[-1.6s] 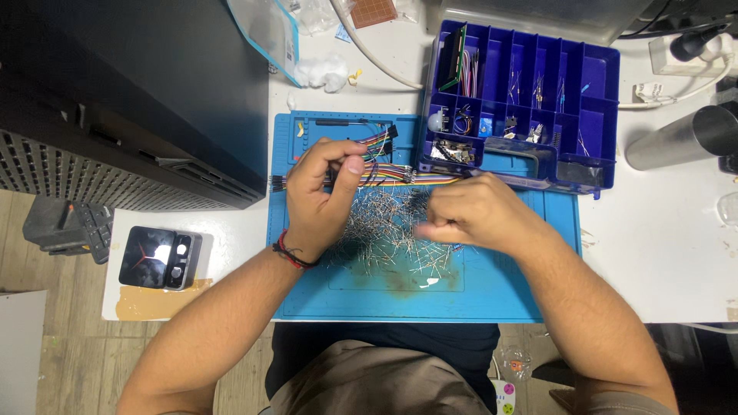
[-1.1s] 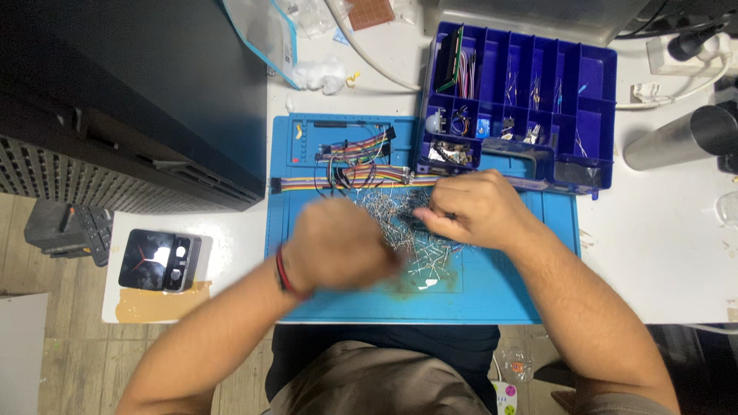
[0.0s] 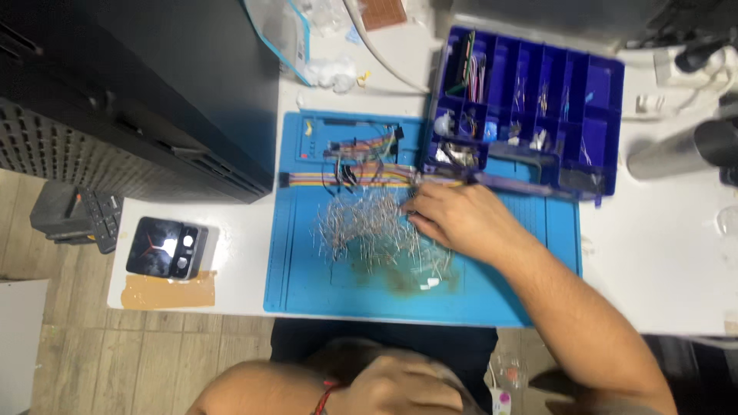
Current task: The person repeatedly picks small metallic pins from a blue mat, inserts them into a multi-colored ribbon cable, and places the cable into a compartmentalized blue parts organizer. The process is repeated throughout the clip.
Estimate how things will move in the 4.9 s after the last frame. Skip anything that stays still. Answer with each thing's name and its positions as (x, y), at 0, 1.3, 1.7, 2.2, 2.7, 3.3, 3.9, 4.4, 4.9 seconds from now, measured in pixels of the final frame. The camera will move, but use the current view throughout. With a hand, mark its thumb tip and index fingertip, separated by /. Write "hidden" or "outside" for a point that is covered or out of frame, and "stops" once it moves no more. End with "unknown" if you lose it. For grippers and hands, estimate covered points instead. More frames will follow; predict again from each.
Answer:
left hand: outside/(459, 412) (407, 203)/(410, 199) (406, 202)/(405, 200) (403, 202)/(404, 199) (414, 210)/(417, 190) (417, 211)/(418, 197) (413, 202)/(416, 204) (419, 210)/(415, 202) (416, 210)/(414, 202)
right hand: (412, 217)/(406, 208) (418, 199)/(417, 197) (412, 209)/(411, 194) (414, 196)/(409, 194) (420, 194)/(419, 193) (423, 195)/(422, 194) stops

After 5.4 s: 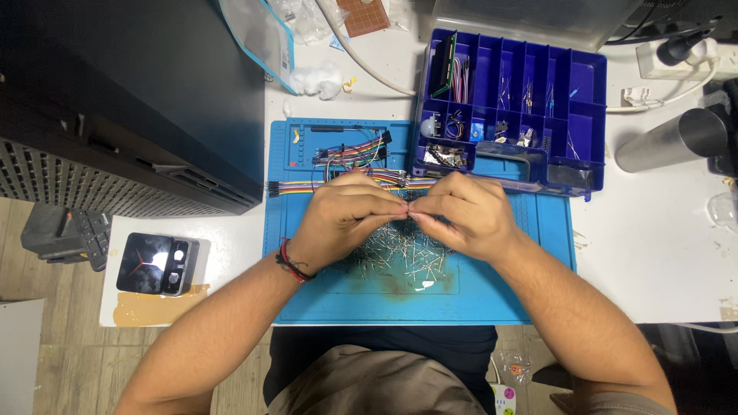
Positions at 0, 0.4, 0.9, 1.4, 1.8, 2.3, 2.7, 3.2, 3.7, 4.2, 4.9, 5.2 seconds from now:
small component with thin metal leads: (408, 210) (407, 207) (411, 201) (516, 85) hidden hidden hidden hidden hidden hidden hidden hidden
left hand: (402, 215)/(406, 214) (400, 212)/(405, 215) (398, 203)/(402, 202) (388, 188)/(386, 184) (391, 192)/(387, 188) (395, 198)/(393, 193) stops
right hand: (412, 207)/(414, 208) (413, 206)/(411, 206) (422, 195)/(421, 198) (534, 102)/(534, 110) (534, 87)/(615, 44) (516, 117)/(532, 74) (501, 85)/(503, 70) (478, 76)/(485, 66) (477, 71)/(484, 65) (473, 80)/(476, 72) (478, 69)/(502, 41) (491, 66)/(494, 63)

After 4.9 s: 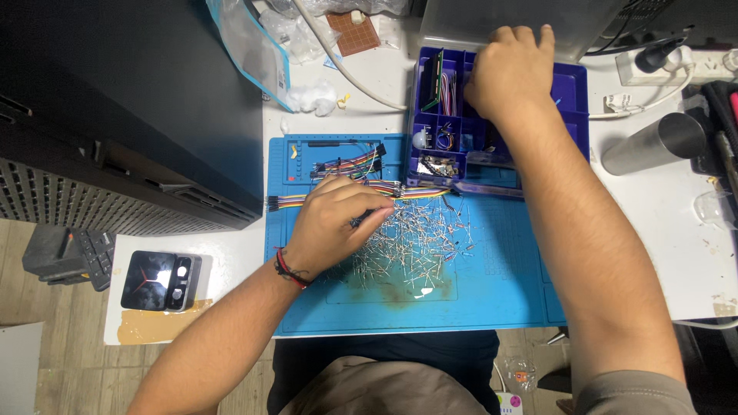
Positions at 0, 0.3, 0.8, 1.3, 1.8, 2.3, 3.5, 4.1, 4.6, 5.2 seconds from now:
left hand: (391, 210)/(391, 206) (391, 211)/(391, 207) (391, 211)/(391, 206) (391, 211)/(391, 207) (391, 213)/(392, 209) (391, 213)/(394, 210) (393, 213)/(393, 211) (359, 191)/(375, 174) (343, 187)/(341, 156) (346, 191)/(350, 182)
right hand: (467, 84)/(488, 57) (479, 81)/(482, 78) (481, 80)/(484, 73) (481, 84)/(482, 70) (469, 95)/(481, 72) (464, 98)/(482, 73) (496, 214)/(512, 145) (495, 206)/(508, 147) (473, 202)/(487, 144) (391, 201)/(390, 176)

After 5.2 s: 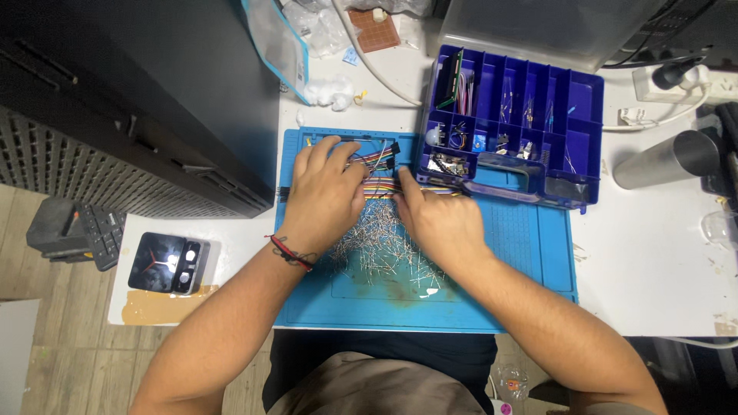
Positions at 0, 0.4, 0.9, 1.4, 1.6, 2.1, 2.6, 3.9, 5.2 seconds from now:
short rainbow ribbon cable: (379, 184) (378, 189) (395, 181) (405, 171) (411, 174) (401, 193) (400, 203) (407, 216) (424, 233)
left hand: (358, 185)/(362, 176) (351, 173)/(364, 169) (375, 183)/(382, 166) (354, 177)/(370, 160) (375, 199)/(383, 145) (383, 186)/(391, 169) (397, 198)/(397, 173) (406, 212)/(400, 199) (413, 231)/(421, 236)
right hand: (403, 198)/(403, 173) (403, 199)/(408, 197) (422, 191)/(427, 193) (439, 182)/(441, 185) (439, 184)/(439, 184) (417, 217)/(415, 225) (402, 236)/(416, 216) (396, 235)/(397, 203) (413, 236)/(413, 224)

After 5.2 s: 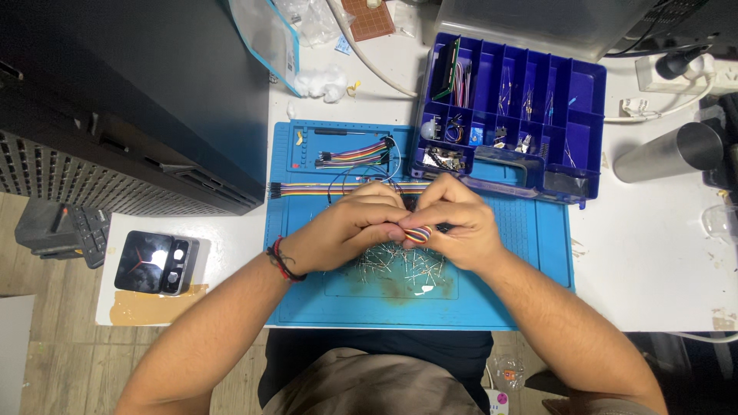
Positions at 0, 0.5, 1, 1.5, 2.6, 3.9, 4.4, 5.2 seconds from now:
short rainbow ribbon cable: (417, 234) (446, 217) (495, 80) (489, 84) (484, 89) stops
thin black jumper wire: (344, 178) (344, 178) (344, 178) (344, 178) (387, 202) (370, 183) (383, 178) (386, 178)
left hand: (406, 231)/(415, 236) (405, 228)/(420, 187) (367, 180)/(368, 157) (361, 202)/(380, 193) (401, 242)/(399, 184) (337, 168)/(346, 167) (368, 182)/(371, 178) (380, 177)/(374, 175)
right hand: (407, 236)/(406, 222) (436, 219)/(426, 213) (493, 77)/(508, 63) (488, 71)/(491, 70) (402, 197)/(404, 198) (394, 203)/(404, 209) (397, 200)/(407, 205) (404, 194)/(412, 199)

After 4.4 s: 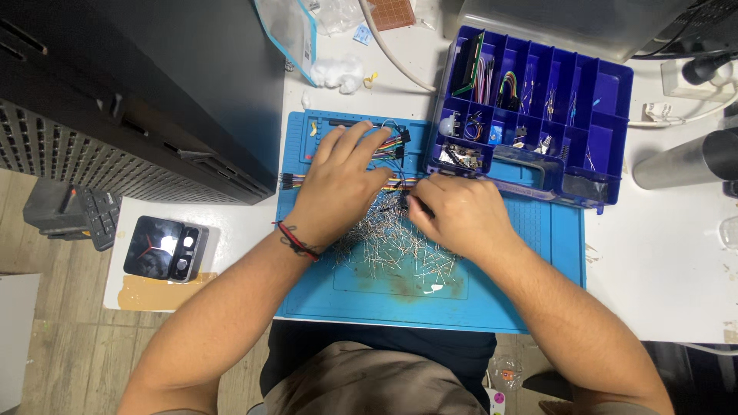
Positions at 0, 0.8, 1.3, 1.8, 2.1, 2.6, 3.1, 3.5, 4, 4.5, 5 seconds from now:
left hand: (383, 176)/(386, 173) (395, 171)/(389, 169) (407, 181)/(392, 177) (399, 185)/(408, 167) (385, 173)/(394, 158) (365, 166)/(370, 160) (351, 182)/(356, 175) (363, 185)/(350, 177) (356, 187)/(353, 179) (359, 182)/(353, 178) (361, 176)/(353, 177)
right hand: (412, 196)/(422, 201) (421, 190)/(428, 196) (423, 193)/(425, 184) (459, 158)/(461, 164) (481, 147)/(483, 152) (443, 183)/(448, 188) (437, 188)/(443, 193) (388, 212)/(387, 199) (370, 228)/(366, 196) (375, 227)/(381, 205) (381, 212)/(390, 206)

